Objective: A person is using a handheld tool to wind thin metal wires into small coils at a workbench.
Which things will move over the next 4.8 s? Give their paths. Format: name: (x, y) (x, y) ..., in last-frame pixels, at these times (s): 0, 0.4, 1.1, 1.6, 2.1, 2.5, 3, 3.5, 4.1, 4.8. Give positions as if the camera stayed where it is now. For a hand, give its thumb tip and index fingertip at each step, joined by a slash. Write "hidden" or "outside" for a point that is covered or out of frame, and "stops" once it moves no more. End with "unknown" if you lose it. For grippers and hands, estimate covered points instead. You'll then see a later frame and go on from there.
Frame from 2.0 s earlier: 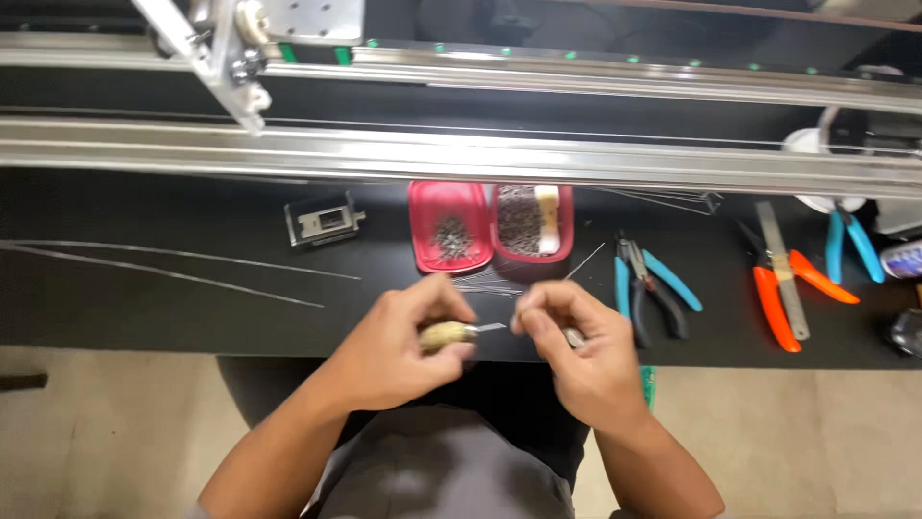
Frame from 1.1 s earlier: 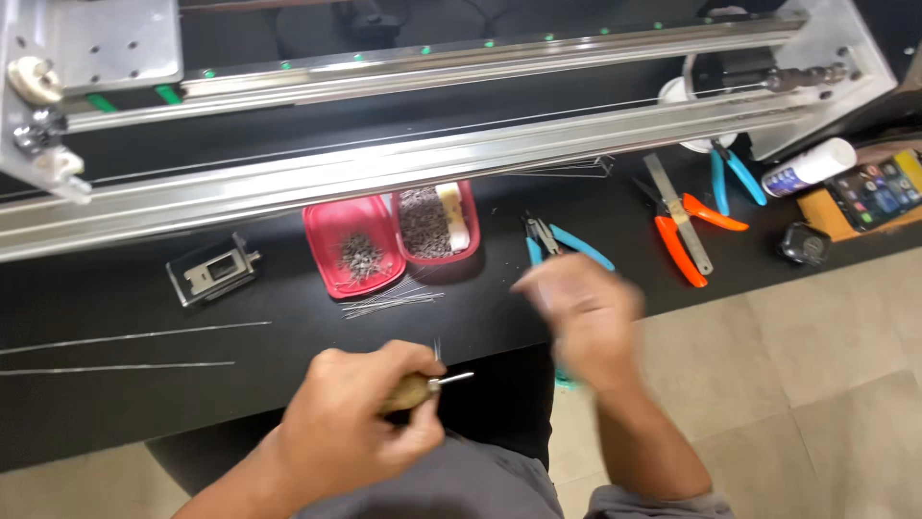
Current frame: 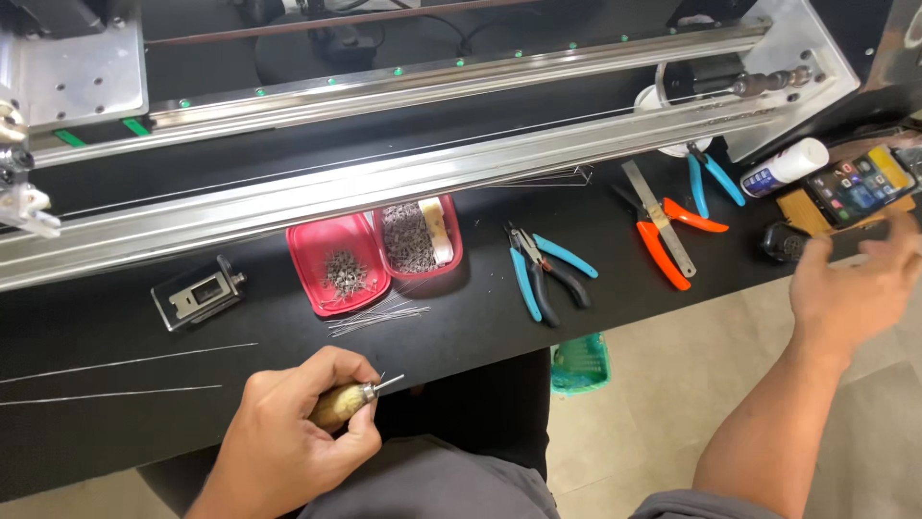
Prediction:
wooden-handled tool with metal pin: (347, 402) (363, 405) (366, 414) (395, 418) (389, 415) (382, 411) (376, 399) (305, 338) (303, 328) (301, 335)
wooden winding tool with metal cap: hidden hidden (429, 389) (441, 391) (434, 396) (430, 382) (524, 337) hidden hidden hidden
short thin metal wire: (380, 376) (389, 389) (406, 414) (416, 419) (429, 431) hidden hidden hidden hidden hidden
left hand: (363, 411)/(368, 395) (380, 419)/(382, 408) (385, 428)/(394, 418) (396, 422)/(422, 405) (402, 427)/(402, 393) (389, 416)/(399, 408) (384, 411)/(392, 369) (320, 341)/(339, 312) (320, 331)/(340, 302) (318, 335)/(323, 267)
right hand: (820, 245)/(874, 218) (480, 424)/(462, 424) (438, 399)/(431, 389) (445, 390)/(442, 383) (437, 386)/(445, 392) (433, 387)/(429, 371) (520, 353)/(528, 327) (852, 222)/(910, 210) (824, 204)/(857, 184) (403, 344)/(399, 323)

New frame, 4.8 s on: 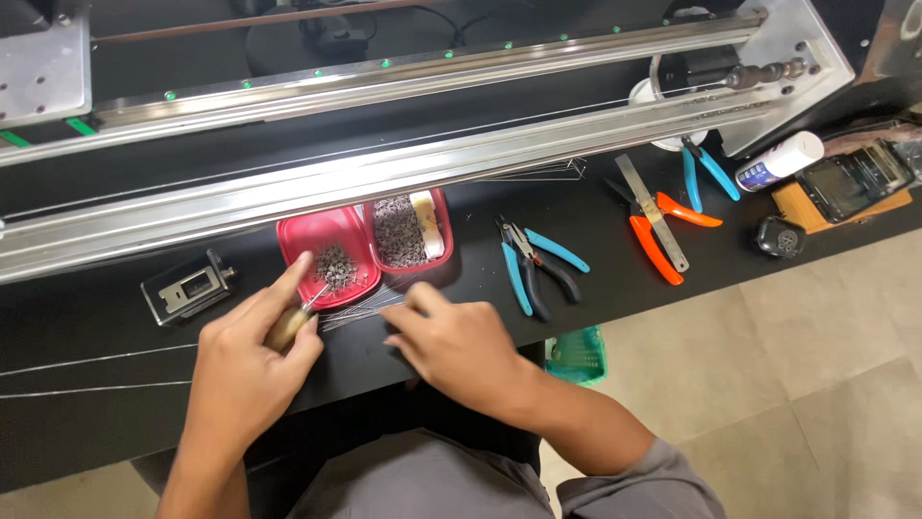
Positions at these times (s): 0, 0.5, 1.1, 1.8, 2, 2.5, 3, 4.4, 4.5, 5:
wooden-handled tool with metal pin: (290, 326) (301, 358) (295, 348) (244, 360) (266, 362) (266, 362) (275, 359) (550, 366) stops
short thin metal wire: hidden hidden (344, 317) (325, 328) (340, 324) (340, 330) (350, 329) (605, 350) stops
left hand: (307, 325)/(311, 258) (322, 356)/(326, 300) (337, 328)/(335, 327) (291, 330)/(287, 341) (311, 337)/(307, 342) (311, 337)/(307, 341) (320, 335)/(316, 339) (599, 369)/(589, 356) stops
right hand: (393, 335)/(389, 314) (373, 304)/(372, 301) (357, 323)/(362, 321) (894, 227)/(878, 205) outside/(918, 160) (912, 151)/(882, 145) outside/(901, 169) (899, 184)/(876, 166) (897, 183)/(876, 163) (910, 179)/(895, 156)

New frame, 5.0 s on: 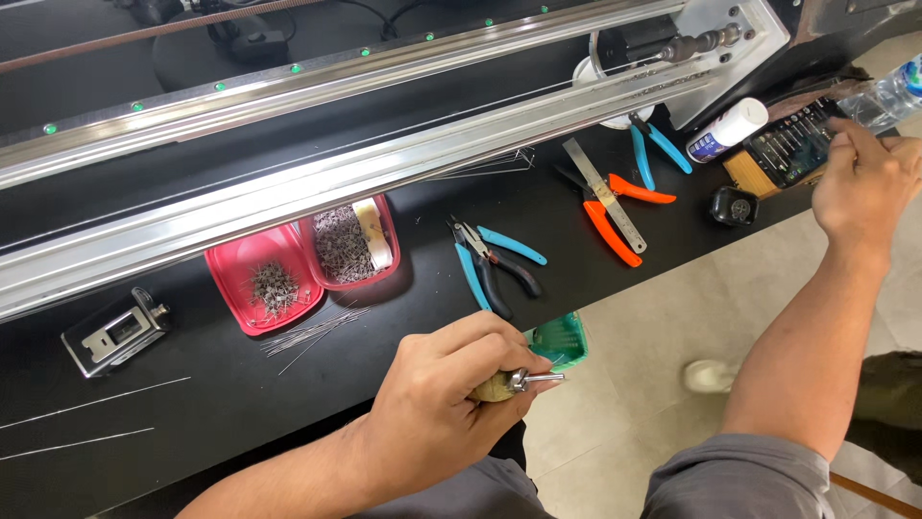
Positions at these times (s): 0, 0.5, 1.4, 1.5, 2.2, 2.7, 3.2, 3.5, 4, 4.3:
wooden-handled tool with metal pin: (497, 385) (496, 384) (491, 386) (489, 386) (301, 432) (225, 465) (276, 466) (257, 485) (278, 490) (250, 488)
wooden winding tool with metal cap: hidden hidden hidden hidden hidden (365, 428) (367, 418) (364, 420) (365, 412) (326, 407)
short thin metal wire: (556, 362) (556, 360) (550, 361) (549, 361) (369, 402) (301, 433) (308, 455) (319, 422) (300, 397) (304, 413)
left hand: (552, 383)/(535, 369) (550, 382)/(535, 371) (545, 384)/(529, 373) (545, 382)/(528, 372) (356, 413)/(342, 415) (274, 463)/(254, 421) (291, 481)/(287, 457) (273, 509)/(264, 475) (286, 503)/(287, 456) (271, 498)/(264, 468)
right hand: (850, 139)/(834, 118) (839, 144)/(817, 127) (886, 143)/(867, 127) (883, 143)/(863, 130) (445, 382)/(433, 364) (323, 426)/(326, 425) (311, 430)/(326, 437) (315, 426)/(326, 432) (311, 431)/(331, 437) (335, 420)/(307, 385)

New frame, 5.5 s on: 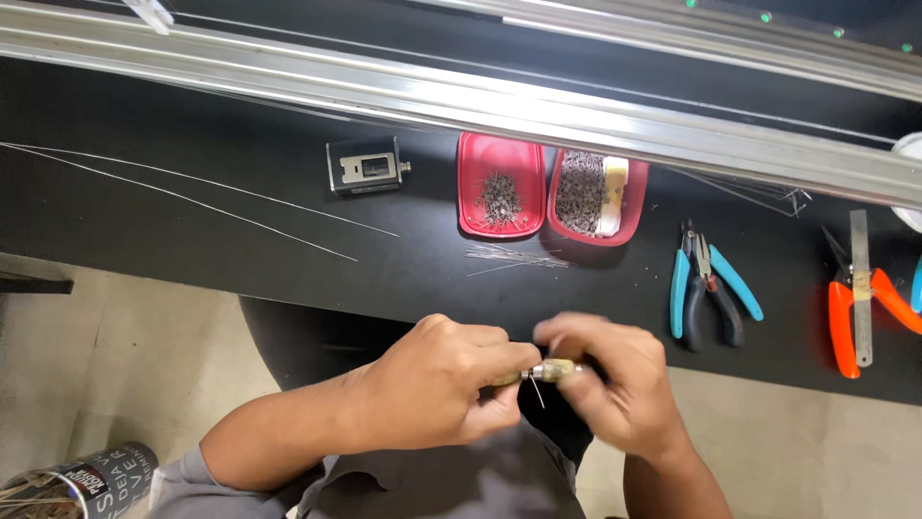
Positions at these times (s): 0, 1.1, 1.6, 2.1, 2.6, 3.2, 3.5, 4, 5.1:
wooden-handled tool with metal pin: (509, 376) (483, 349) (454, 230) (473, 314) (490, 350) (511, 380) (470, 354) (483, 368) (489, 357)
wooden winding tool with metal cap: (556, 371) (593, 333) (600, 326) (608, 319) (585, 345) (573, 338) (557, 349) (531, 368) (536, 350)
short thin metal wire: hidden hidden (509, 255) (594, 279) (560, 298) (539, 307) (532, 346) (519, 417) (514, 374)
left hand: (506, 382)/(519, 375) (484, 360)/(501, 328) (464, 248)/(487, 189) (488, 330)/(494, 308) (504, 373)/(501, 347) (505, 379)/(530, 369) (477, 372)/(489, 354) (486, 388)/(498, 358) (486, 368)/(490, 351)
right hand: (556, 377)/(564, 344) (585, 341)/(591, 323) (536, 260)/(535, 257) (572, 287)/(566, 293) (532, 337)/(536, 349) (528, 333)/(537, 347) (559, 359)/(544, 342) (539, 377)/(531, 337) (554, 347)/(540, 359)

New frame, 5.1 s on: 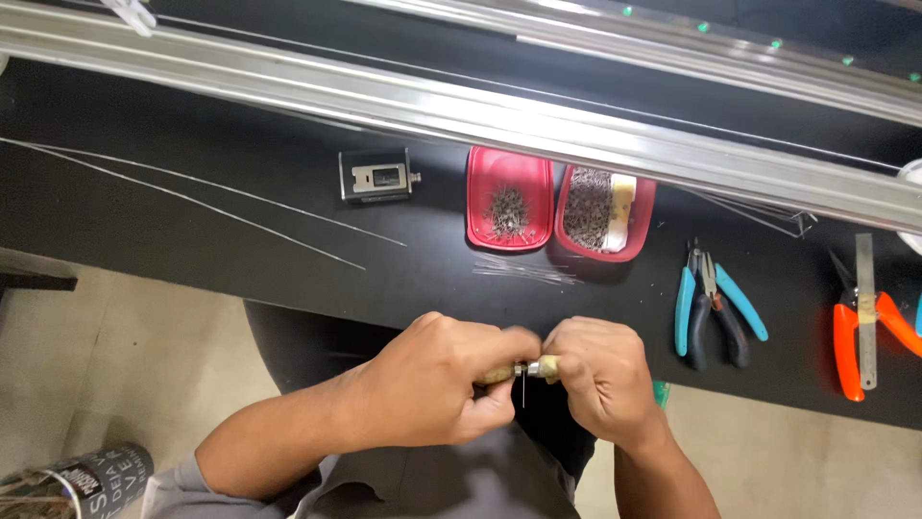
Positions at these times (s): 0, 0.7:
wooden-handled tool with metal pin: (498, 373) (468, 322)
wooden winding tool with metal cap: (546, 368) (619, 313)
left hand: (494, 383)/(500, 367) (467, 337)/(500, 299)
right hand: (565, 366)/(548, 376) (597, 321)/(589, 309)

